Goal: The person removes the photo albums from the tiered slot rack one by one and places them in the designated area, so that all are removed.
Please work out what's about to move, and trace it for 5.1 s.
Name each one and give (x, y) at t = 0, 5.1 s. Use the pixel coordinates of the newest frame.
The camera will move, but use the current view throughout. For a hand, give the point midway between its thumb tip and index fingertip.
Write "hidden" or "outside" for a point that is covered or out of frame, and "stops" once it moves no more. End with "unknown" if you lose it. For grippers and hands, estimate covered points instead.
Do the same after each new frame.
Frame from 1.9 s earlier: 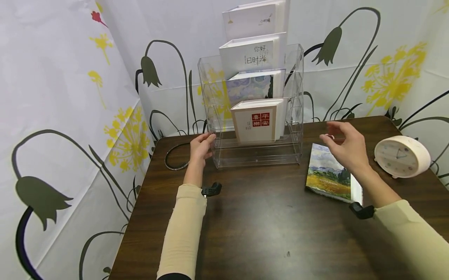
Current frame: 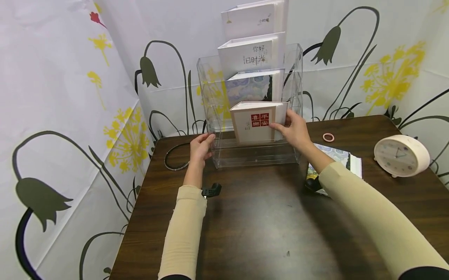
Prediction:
beige photo album with red seal: (258, 124) (395, 222)

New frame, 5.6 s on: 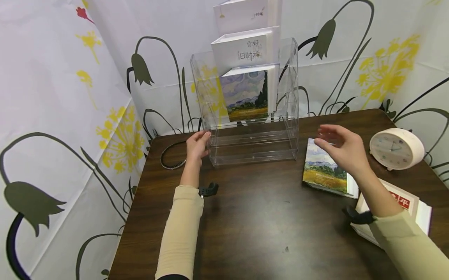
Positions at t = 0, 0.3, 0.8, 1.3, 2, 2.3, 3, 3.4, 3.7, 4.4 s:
large landscape painting photo album: (249, 94) (249, 94) (249, 94) (250, 95) (250, 95) (250, 92) (286, 80) (295, 148) (299, 196) (303, 229)
right hand: (308, 134) (280, 107) (262, 93) (261, 92) (259, 93) (261, 91) (293, 87) (304, 143) (304, 182) (298, 204)

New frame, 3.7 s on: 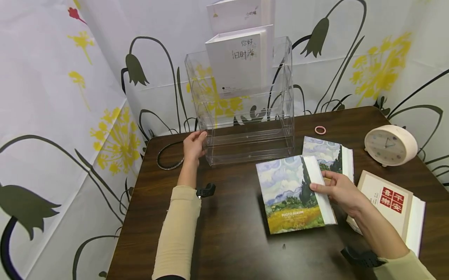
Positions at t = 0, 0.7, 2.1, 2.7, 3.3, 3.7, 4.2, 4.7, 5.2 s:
large landscape painting photo album: (295, 194) (300, 226) stops
right hand: (300, 180) (295, 201) (299, 202) (297, 195) (291, 149) (284, 127) (278, 121) stops

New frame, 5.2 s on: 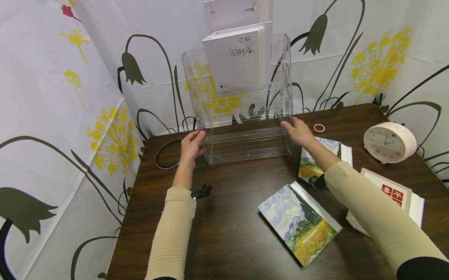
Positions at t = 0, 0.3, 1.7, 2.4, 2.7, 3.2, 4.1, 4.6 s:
white photo album with Chinese lettering: (237, 58) (237, 58) (238, 58) (238, 57) (238, 56) (245, 41) (227, 108) (217, 164)
left hand: (196, 131) (188, 128) (211, 60) (210, 64) (211, 65) (213, 48) (193, 107) (187, 156)

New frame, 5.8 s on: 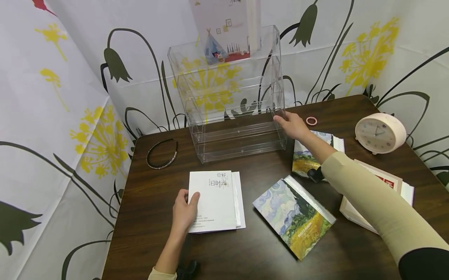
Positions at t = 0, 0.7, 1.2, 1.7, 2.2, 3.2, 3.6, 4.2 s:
left hand: (188, 192) (188, 190) (183, 181) (178, 138) (188, 89) (193, 39) (196, 36) (201, 40)

